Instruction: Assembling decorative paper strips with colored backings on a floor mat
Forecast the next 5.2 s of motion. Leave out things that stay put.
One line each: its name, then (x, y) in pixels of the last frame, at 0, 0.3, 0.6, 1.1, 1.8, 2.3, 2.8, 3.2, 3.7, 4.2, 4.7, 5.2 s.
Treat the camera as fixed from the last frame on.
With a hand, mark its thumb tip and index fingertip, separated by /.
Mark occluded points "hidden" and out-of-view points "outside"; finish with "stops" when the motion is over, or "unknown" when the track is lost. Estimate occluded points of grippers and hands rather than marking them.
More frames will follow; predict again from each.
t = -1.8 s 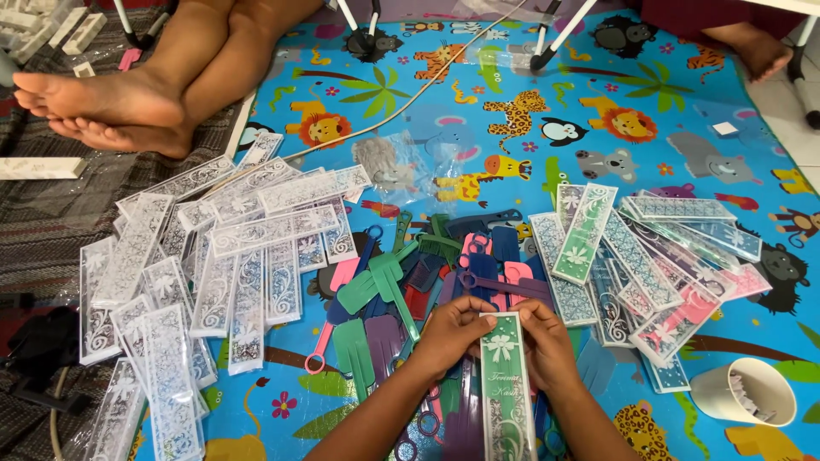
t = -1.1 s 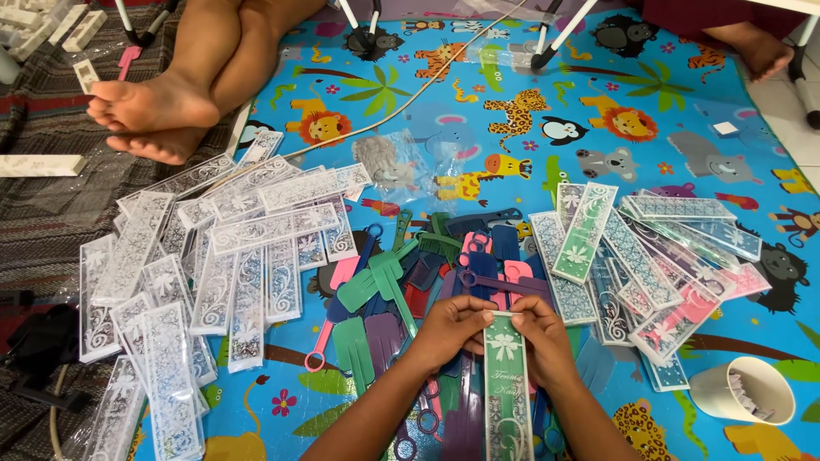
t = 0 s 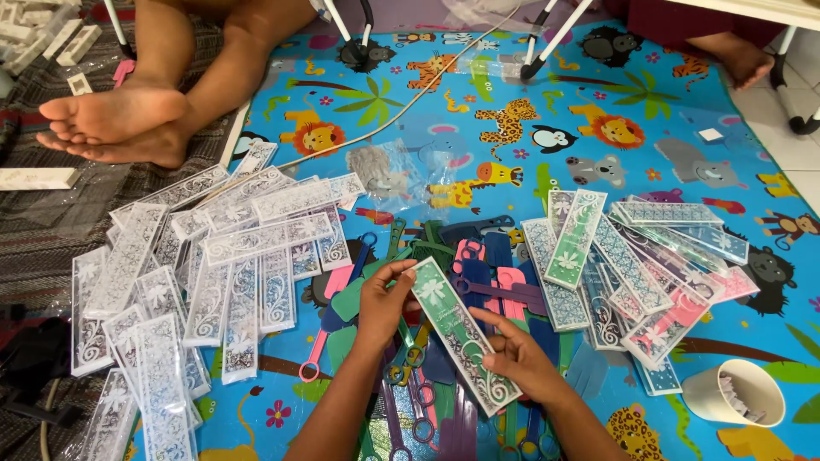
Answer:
white patterned clear box with green insert: (463, 336) (483, 306) (532, 287) (495, 267) (496, 265) (544, 250) (473, 265) (489, 261) (468, 276) (432, 303) (431, 302) (443, 289)
left hand: (411, 273)/(416, 265) (457, 306)/(433, 264) (506, 369)/(508, 295) (488, 332)/(492, 300) (485, 333)/(497, 306) (482, 328)/(462, 267) (482, 319)/(461, 260) (418, 292)/(418, 244) (281, 281)/(326, 228) (293, 278)/(331, 233) stops
right hand: (483, 357)/(472, 311) (493, 337)/(502, 292) (523, 315)/(571, 277) (493, 340)/(497, 305) (503, 342)/(503, 313) (511, 334)/(525, 312) (496, 346)/(505, 314) (519, 327)/(531, 295) (514, 331)/(519, 304) (488, 336)/(482, 309) (488, 335)/(482, 309) (501, 333)/(497, 304)

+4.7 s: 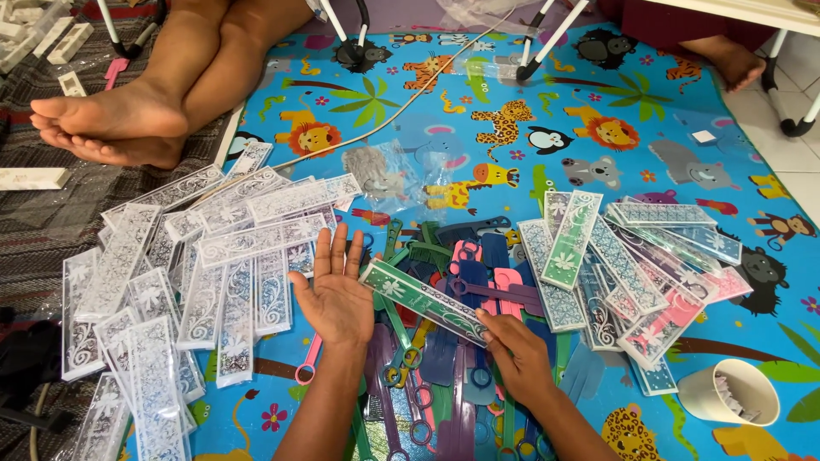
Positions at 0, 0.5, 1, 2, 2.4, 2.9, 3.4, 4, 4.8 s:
white patterned clear box with green insert: (429, 303) (441, 290) (442, 289) (436, 292) (436, 292) (434, 295) (427, 314) (420, 314) (427, 315)
left hand: (292, 278)/(328, 233) (292, 275)/(327, 230) (289, 276)/(326, 231) (300, 273)/(339, 233) (300, 274)/(340, 232) (315, 265)/(351, 232) (344, 257)/(369, 250) (368, 260)/(363, 247) (412, 273)/(402, 245)
right hand: (487, 337)/(481, 310) (500, 334)/(495, 305) (497, 331)/(493, 304) (493, 329)/(488, 305) (492, 330)/(487, 306) (491, 333)/(485, 308) (476, 360)/(481, 338) (485, 375)/(473, 331) (469, 393)/(462, 346)

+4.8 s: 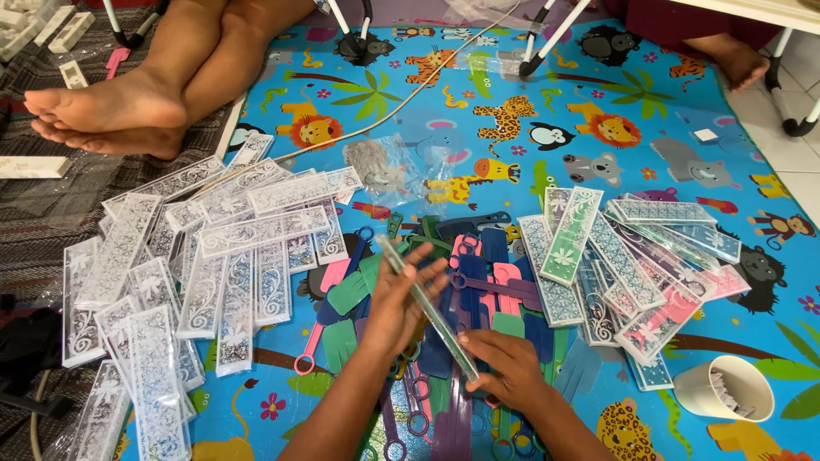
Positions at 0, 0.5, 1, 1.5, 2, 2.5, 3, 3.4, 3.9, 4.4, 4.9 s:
white patterned clear box with green insert: (428, 307) (446, 299) (449, 287) (432, 279) (444, 282) (492, 254) (490, 257) (498, 247) (475, 259) (459, 265) (448, 275)
left hand: (414, 265)/(404, 238) (448, 301)/(457, 263) (462, 300)/(475, 294) (454, 296)/(465, 278) (494, 325)/(481, 282) (485, 325)/(490, 300) (481, 326)/(490, 306) (330, 282)/(353, 238) (432, 277)/(433, 264) (444, 287)/(437, 278) (431, 290)/(420, 269)
right hand: (469, 385)/(463, 338) (461, 387)/(470, 324) (460, 369)/(467, 330) (476, 346)/(475, 322) (497, 324)/(493, 307) (501, 322)/(502, 300) (496, 325)/(496, 306) (504, 320)/(510, 301) (498, 327)/(501, 307) (492, 330)/(494, 309) (492, 330)/(490, 311)

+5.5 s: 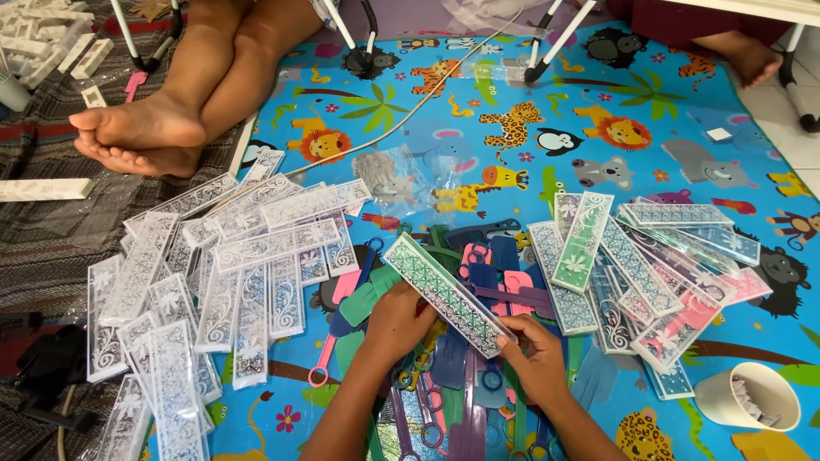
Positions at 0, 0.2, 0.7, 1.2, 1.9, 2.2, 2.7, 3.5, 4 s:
white patterned clear box with green insert: (448, 296) (449, 296) (453, 297) (489, 278) (509, 280) (556, 239) (508, 224) stops
left hand: (435, 303)/(433, 308) (436, 302)/(435, 305) (437, 304)/(430, 310) (433, 298)/(424, 279) (432, 299)/(422, 280) (435, 302)/(424, 281) (473, 340)/(469, 304) (475, 332)/(471, 301) (475, 333)/(471, 301)
right hand: (499, 338)/(496, 319) (500, 338)/(495, 320) (505, 334)/(499, 317) (533, 314)/(537, 289) (557, 314)/(546, 302) (563, 322)/(615, 300) (465, 364)/(462, 355) stops

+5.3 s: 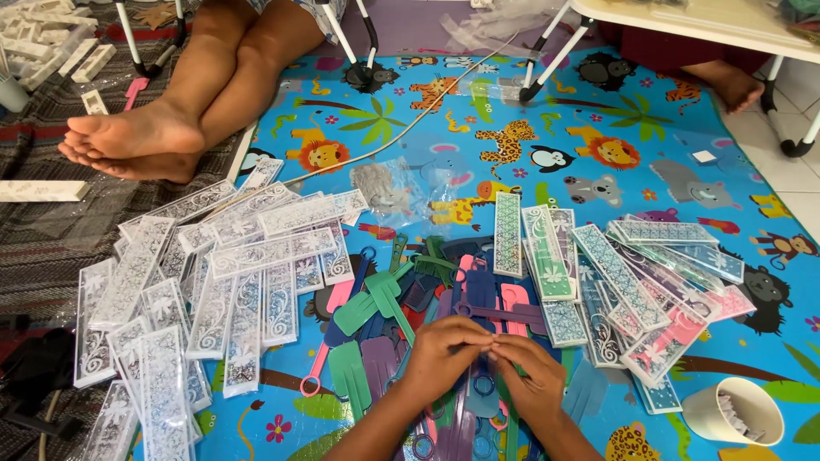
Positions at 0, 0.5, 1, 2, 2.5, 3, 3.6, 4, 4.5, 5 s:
purple plastic spatula: (507, 315) (507, 315) (507, 315) (493, 307) (535, 297) (519, 312) (514, 315) (518, 318) (558, 298) (532, 295)
white patterned clear box: (274, 252) (274, 252) (274, 252) (274, 252) (274, 252) (274, 252) (285, 254) (314, 251) (448, 315) (436, 306)
left hand: (488, 341)/(493, 340) (478, 332)/(465, 283) (467, 339)/(464, 302) (469, 344)/(472, 346) (411, 296)/(400, 270) (254, 304)/(234, 286) (256, 282)/(251, 252) (310, 293)/(280, 270) (503, 335)/(490, 303) (496, 340)/(476, 300)
right hand: (489, 354)/(490, 345) (480, 362)/(484, 342) (467, 362)/(464, 336) (491, 355)/(517, 313) (513, 345)/(517, 313) (506, 351)/(509, 321) (504, 355)/(501, 326) (507, 353)/(493, 336) (517, 340)/(518, 322) (504, 342)/(502, 321)

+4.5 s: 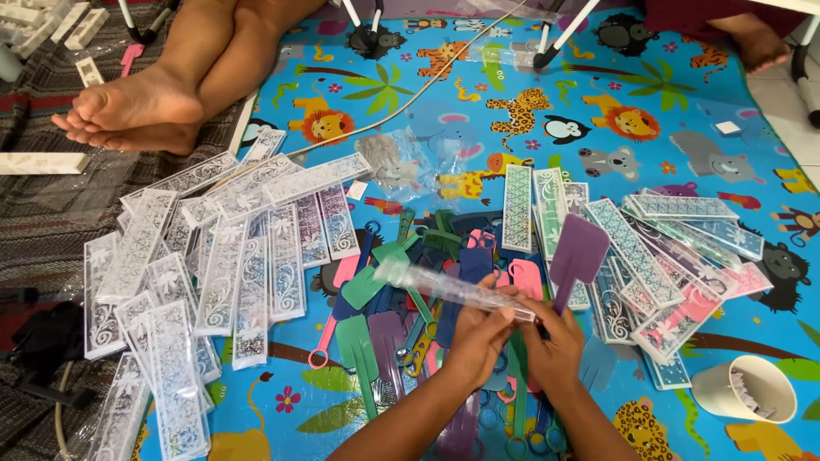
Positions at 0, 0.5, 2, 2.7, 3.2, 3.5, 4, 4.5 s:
purple plastic spatula: (569, 273) (542, 270) (577, 284) (477, 302) (539, 294) (538, 290) (527, 287) (530, 285)
white patterned clear box: (454, 289) (441, 281) (442, 284) (349, 236) (425, 274) (400, 268) (413, 271) (422, 287)
left hand: (509, 310)/(496, 278) (501, 315)/(482, 275) (504, 318)/(491, 286) (402, 264)/(401, 228) (492, 324)/(480, 268) (474, 309)/(459, 256) (481, 319)/(471, 265) (493, 339)/(481, 274)
right hand: (523, 315)/(525, 297) (510, 317)/(508, 296) (508, 324)/(516, 321) (501, 330)/(494, 305) (509, 327)/(511, 305) (515, 321)/(515, 338) (502, 327)/(499, 300) (509, 324)/(508, 340)

